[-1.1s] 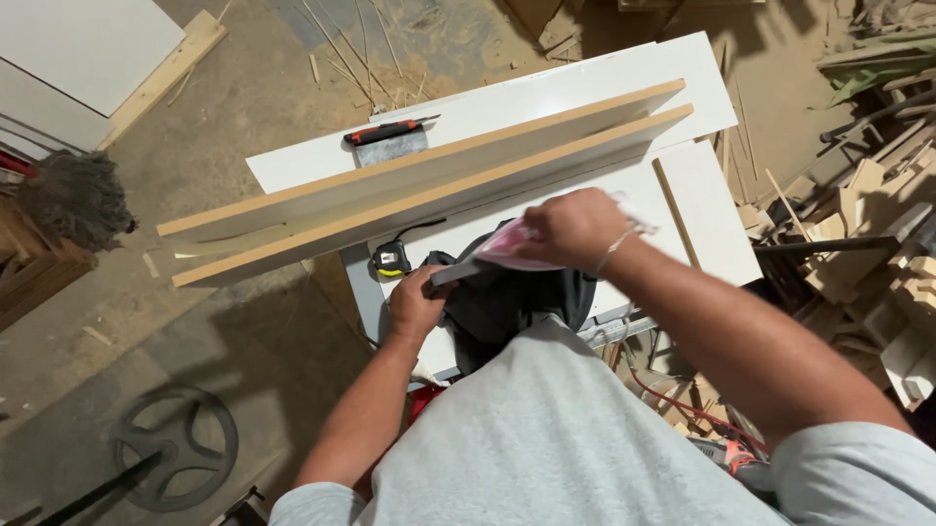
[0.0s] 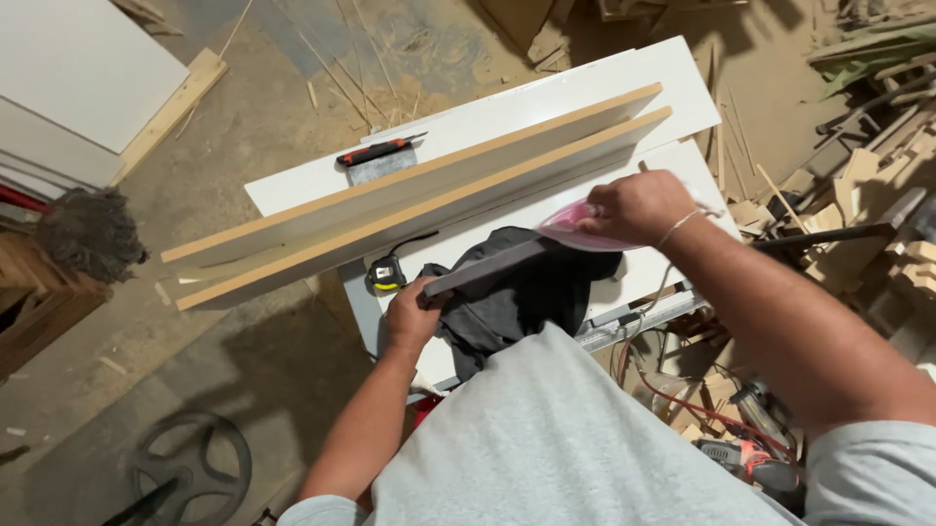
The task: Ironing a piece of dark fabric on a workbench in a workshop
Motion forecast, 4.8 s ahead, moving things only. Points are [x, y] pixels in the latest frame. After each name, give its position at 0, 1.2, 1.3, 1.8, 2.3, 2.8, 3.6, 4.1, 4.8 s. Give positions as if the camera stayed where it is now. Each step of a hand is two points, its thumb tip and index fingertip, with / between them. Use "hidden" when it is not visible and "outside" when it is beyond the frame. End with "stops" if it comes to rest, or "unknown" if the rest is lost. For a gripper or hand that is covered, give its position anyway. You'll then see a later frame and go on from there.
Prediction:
pink and white clothes iron: [614, 222] [576, 232] [557, 235] [489, 253] [603, 222] [598, 218] [606, 217] [610, 216] [682, 204]
left hand: [448, 293]/[440, 287] [449, 291]/[441, 284] [448, 290]/[441, 282] [422, 292]/[419, 292] [454, 291]/[443, 283] [461, 315]/[442, 292] [534, 261]/[519, 251] [531, 261]/[512, 244] [572, 255]/[567, 204]
right hand: [578, 229]/[595, 210] [545, 246]/[563, 231] [527, 251]/[545, 234] [435, 283]/[450, 261] [573, 238]/[586, 225] [562, 230]/[578, 215] [573, 211]/[592, 209] [593, 221]/[609, 196] [674, 217]/[689, 216]

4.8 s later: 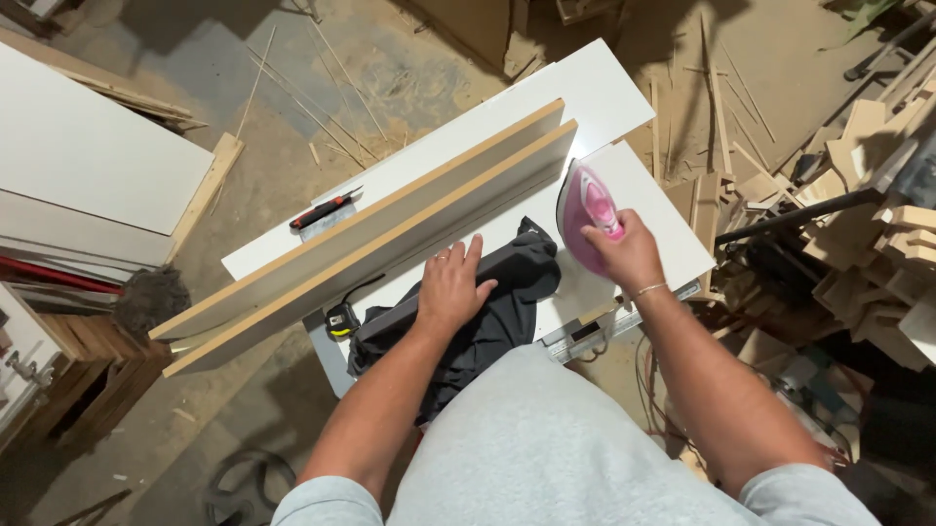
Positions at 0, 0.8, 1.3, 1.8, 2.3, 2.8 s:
pink and white clothes iron: [589, 219] [601, 249] stops
dark gray fabric: [486, 314] [461, 315] [451, 312] [436, 308] [401, 306] [416, 292]
left hand: [493, 285]/[477, 238] [465, 388]/[461, 359] [422, 362]/[422, 348] [439, 361]/[428, 341] [374, 341]/[375, 332] [358, 317]/[359, 312]
right hand: [575, 236]/[598, 230] [600, 297]/[634, 279] [517, 317]/[511, 292] [521, 254]/[523, 251] [490, 241]/[488, 216] [491, 242]/[494, 235]

